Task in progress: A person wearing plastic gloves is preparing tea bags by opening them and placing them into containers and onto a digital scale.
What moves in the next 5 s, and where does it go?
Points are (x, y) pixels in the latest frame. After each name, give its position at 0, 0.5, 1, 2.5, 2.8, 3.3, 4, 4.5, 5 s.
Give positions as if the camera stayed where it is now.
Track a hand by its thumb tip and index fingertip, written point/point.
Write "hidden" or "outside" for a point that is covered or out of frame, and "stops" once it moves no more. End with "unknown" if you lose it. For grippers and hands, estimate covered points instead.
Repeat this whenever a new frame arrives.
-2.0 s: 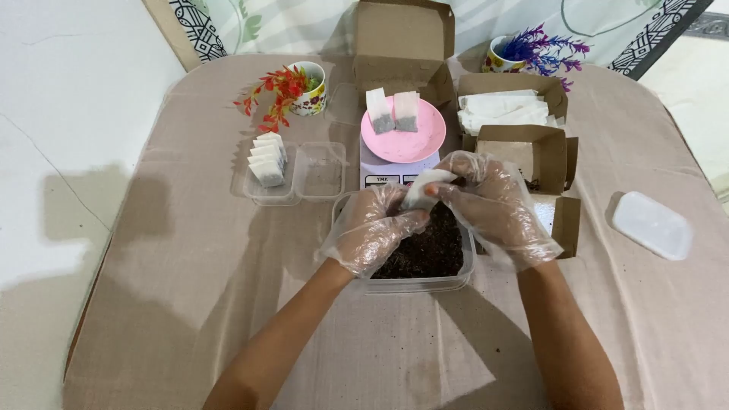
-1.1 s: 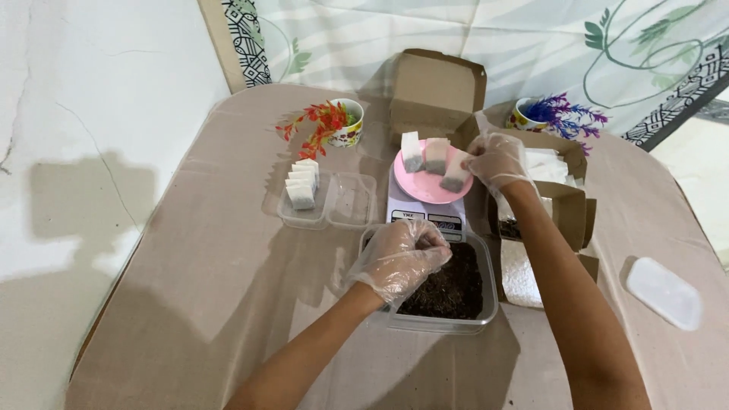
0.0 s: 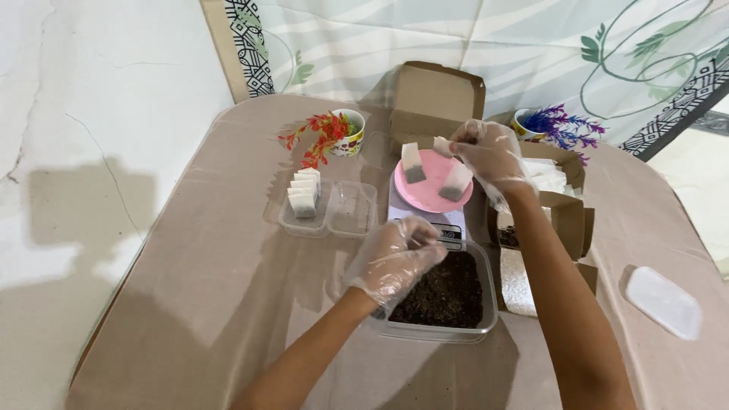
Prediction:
white filled tea bag: (445, 148) (455, 238) (446, 224) (454, 248) (460, 251) (455, 246) stops
left hand: (444, 249)/(434, 242) (459, 248)/(453, 237) (438, 231)/(433, 239) (391, 223)/(438, 223) (461, 239)/(463, 232) (455, 233)/(441, 224) (455, 239)/(456, 229) (466, 249)/(456, 225) (457, 249)/(455, 233)
right hand: (451, 150)/(450, 146) (477, 227)/(474, 223) (449, 252)/(449, 252) (474, 235)/(470, 223) (456, 233)/(456, 226) (464, 233)/(460, 237) (463, 229)/(460, 236) (459, 238)/(449, 232) (462, 233)/(461, 236)

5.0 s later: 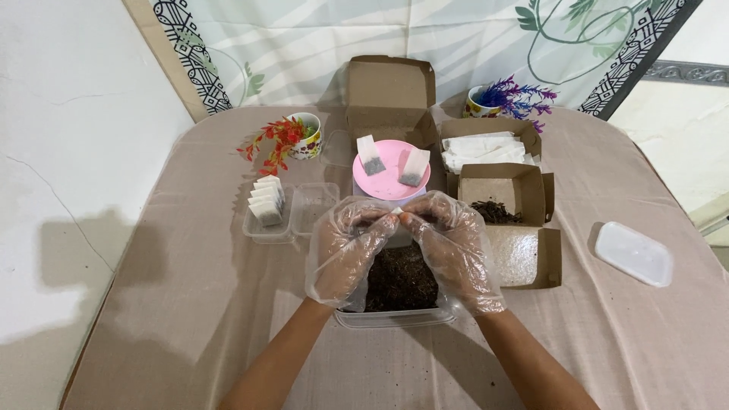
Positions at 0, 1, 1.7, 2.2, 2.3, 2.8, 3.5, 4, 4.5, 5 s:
white filled tea bag: (398, 222) (395, 227) (399, 233) (397, 237) (397, 239) (396, 230) (393, 231) (275, 208) (247, 216) (237, 221)
left hand: (395, 226)/(394, 211) (402, 229)/(394, 210) (399, 223)/(394, 218) (404, 224)/(400, 224) (404, 224)/(402, 222) (406, 234)/(403, 236) (402, 256)/(402, 252) (397, 302)/(386, 293) (371, 307)/(365, 304) (375, 308)/(362, 309)
right hand: (399, 210)/(399, 214) (410, 213)/(403, 208) (405, 214)/(403, 222) (407, 215)/(408, 221) (401, 222)/(408, 229) (400, 224)/(407, 231) (414, 215)/(423, 218) (291, 205)/(300, 196) (256, 214)/(270, 213) (270, 205)/(275, 208)

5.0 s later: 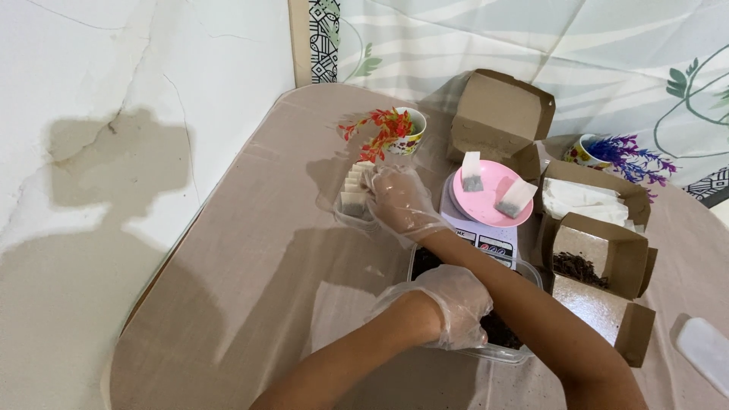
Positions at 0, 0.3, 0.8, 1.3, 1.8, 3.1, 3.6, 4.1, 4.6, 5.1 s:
white filled tea bag: (472, 172) (472, 172) (472, 172) (472, 172) (472, 172) (472, 172) (470, 173) (477, 162) (511, 243) (510, 234)
left hand: (481, 337)/(460, 331) (485, 341)/(464, 329) (485, 339)/(462, 331) (487, 339)/(463, 329) (484, 339)/(457, 329) (504, 281)/(481, 295) (496, 290)/(495, 286) (494, 270)/(494, 252) (513, 253)/(512, 249) (520, 242)/(497, 237)
right hand: (374, 194)/(378, 198) (383, 218)/(373, 219) (383, 214)/(363, 209) (379, 217)/(363, 217) (373, 214)/(365, 213) (495, 203)/(502, 201) (467, 169)/(476, 151) (488, 155)/(490, 153) (520, 234)/(519, 228) (516, 263)/(515, 263)

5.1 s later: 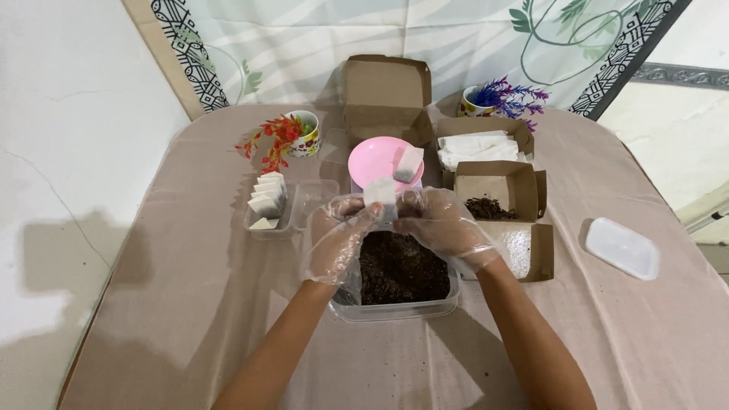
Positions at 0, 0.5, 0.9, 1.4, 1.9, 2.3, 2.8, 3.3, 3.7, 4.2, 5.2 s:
white filled tea bag: (380, 199) (386, 217) (393, 223) (403, 188) (400, 190) (407, 193) (402, 201) (402, 202) (400, 201) (396, 204) (395, 210)
left hand: (385, 204)/(371, 205) (390, 205)/(383, 206) (384, 207)/(378, 217) (412, 168)/(399, 187) (404, 169)/(398, 171) (397, 181)/(405, 168) (408, 195)/(394, 177) (397, 186)/(391, 178) (405, 197)/(398, 180) (399, 199)/(396, 187) (397, 196)/(392, 188)
right hand: (388, 223)/(390, 223) (399, 212)/(392, 211) (394, 197)/(394, 203) (401, 175)/(397, 166) (409, 172)/(407, 174) (409, 174)/(407, 181) (408, 178)/(401, 184) (410, 180)/(409, 179) (409, 184)/(403, 172) (411, 184)/(403, 183) (392, 198)/(403, 195)

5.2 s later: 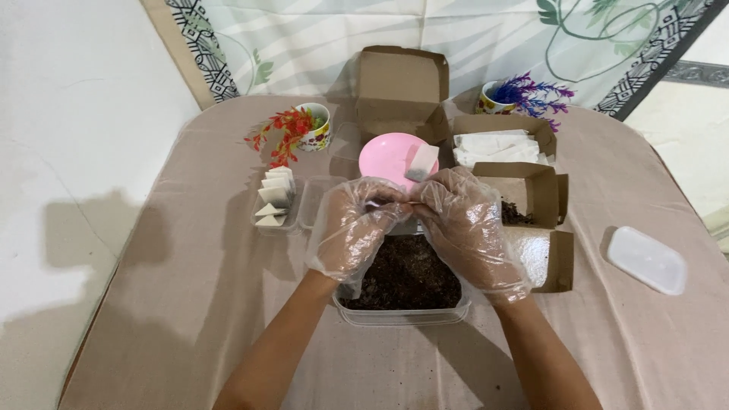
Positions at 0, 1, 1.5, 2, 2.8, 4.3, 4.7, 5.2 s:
white filled tea bag: (408, 214) (393, 214) (392, 215) stops
left hand: (411, 200)/(405, 191) (259, 217)/(257, 212) (262, 217)/(254, 211) (266, 227)/(256, 218) (248, 207)/(253, 207) (264, 212)/(263, 202) stops
right hand: (405, 202)/(418, 199) (406, 205)/(418, 213) (402, 204)/(414, 209) (400, 204)/(412, 211) (402, 203)/(407, 207) (399, 210)/(402, 208) stops

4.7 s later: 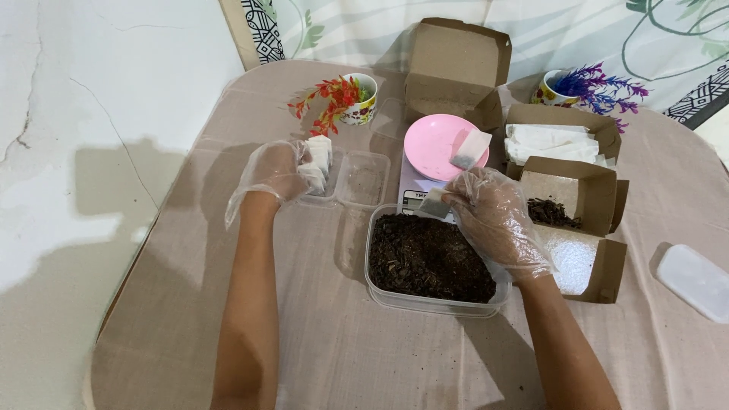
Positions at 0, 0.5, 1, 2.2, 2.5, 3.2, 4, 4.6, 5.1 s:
white filled tea bag: (434, 204) (433, 203) (433, 203) (308, 167) (309, 171) (307, 163) (308, 163) (311, 164) (315, 169)
left hand: (302, 181)/(304, 168) (305, 183)/(301, 172) (306, 186)/(298, 177) (297, 164)/(302, 161) (298, 167)/(300, 163) (301, 171)/(302, 167) (308, 168)/(300, 166) (307, 169)/(300, 165) (301, 170)/(296, 166)
right hand: (441, 194)/(445, 191) (446, 197)/(445, 193) (445, 198)/(444, 192) (311, 168)/(319, 169) (308, 175)/(317, 179) (318, 169)/(323, 169) (320, 173)/(325, 169) (327, 169)/(325, 161) (329, 171)/(331, 167)

